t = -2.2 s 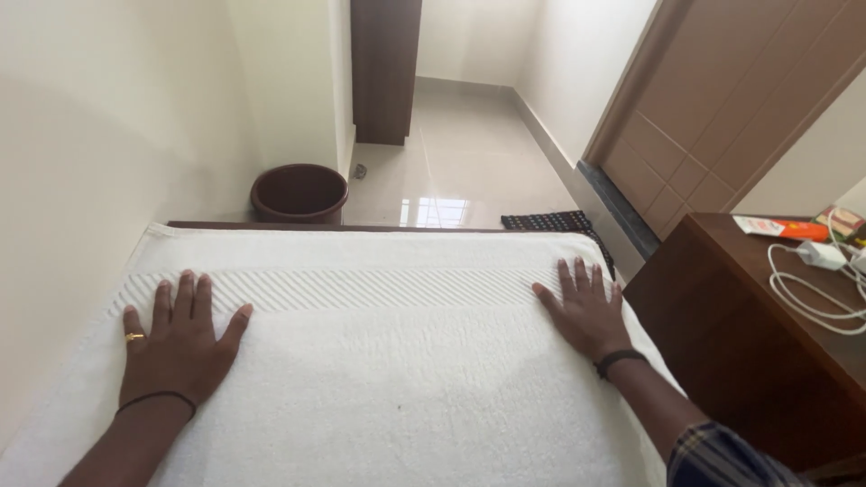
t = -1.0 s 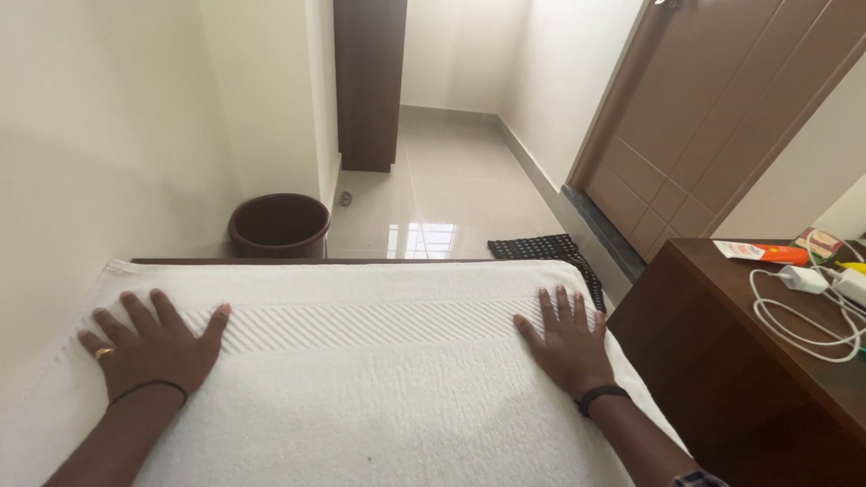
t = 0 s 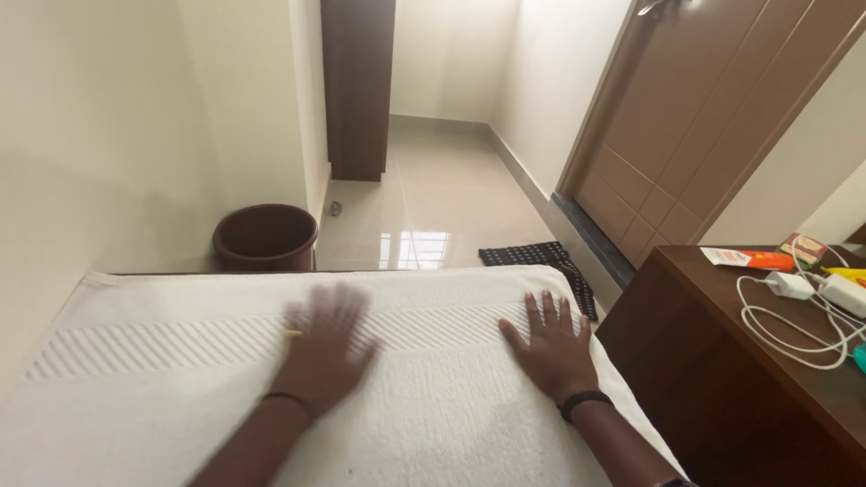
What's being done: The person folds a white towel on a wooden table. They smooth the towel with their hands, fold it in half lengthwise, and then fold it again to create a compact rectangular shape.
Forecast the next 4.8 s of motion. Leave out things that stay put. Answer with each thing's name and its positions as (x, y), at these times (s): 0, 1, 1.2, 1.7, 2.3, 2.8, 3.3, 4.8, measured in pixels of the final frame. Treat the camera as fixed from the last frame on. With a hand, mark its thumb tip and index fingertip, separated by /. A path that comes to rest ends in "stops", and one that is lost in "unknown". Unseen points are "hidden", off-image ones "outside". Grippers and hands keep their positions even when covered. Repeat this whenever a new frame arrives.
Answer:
white towel: (349, 379) (356, 379) (358, 381) (358, 381) (351, 383) (346, 394) (340, 399) (347, 400)
left hand: (371, 342)/(356, 294) (220, 317)/(164, 284) (222, 319)/(163, 285) (220, 324)/(159, 290) (211, 324)/(151, 292) (277, 318)/(245, 285) (279, 375)/(265, 329) (158, 394)/(136, 342)
right hand: (504, 327)/(532, 294) (283, 319)/(323, 286) (388, 295)/(417, 270) (524, 300)/(557, 280) (540, 347)/(579, 320) (538, 357)/(576, 327) (536, 357)/(574, 327) (532, 372)/(558, 330)

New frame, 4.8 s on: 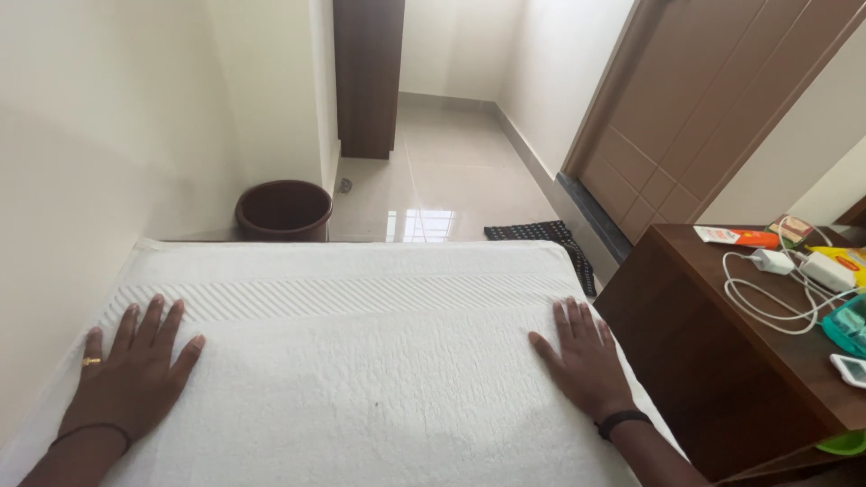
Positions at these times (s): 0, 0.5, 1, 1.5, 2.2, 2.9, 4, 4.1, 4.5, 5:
left hand: (195, 349)/(173, 303) (428, 332)/(407, 284) (275, 295)/(232, 260) (265, 281)/(199, 251) (265, 279)/(199, 249) (258, 282)/(194, 252) (252, 287)/(187, 258) (251, 285)/(187, 257) (348, 295)/(341, 255) (313, 355)/(277, 305)
right hand: (532, 339)/(558, 302) (532, 344)/(559, 309) (537, 344)/(562, 310) (542, 342)/(566, 311) (329, 302)/(374, 261) (519, 276)/(558, 257) (507, 330)/(540, 295) (522, 342)/(553, 304) stops

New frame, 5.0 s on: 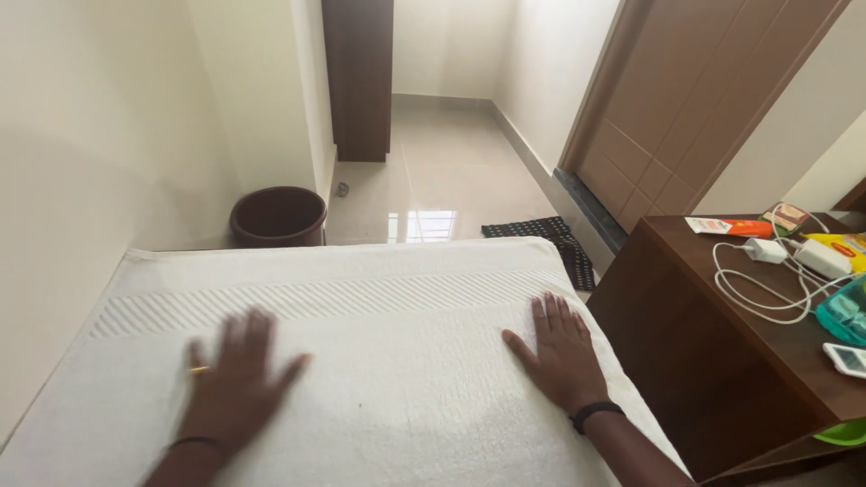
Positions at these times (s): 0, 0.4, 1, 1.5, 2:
white towel: (349, 363) (355, 366) (360, 381) (354, 379) (350, 381)
left hand: (302, 361)/(265, 312) (187, 375)/(141, 334) (187, 378)/(139, 340) (187, 377)/(137, 336) (198, 363)/(145, 330)
right hand: (508, 337)/(539, 300) (506, 339)/(539, 300) (288, 473)/(344, 373) (559, 416)/(582, 361) (560, 412)/(586, 364)

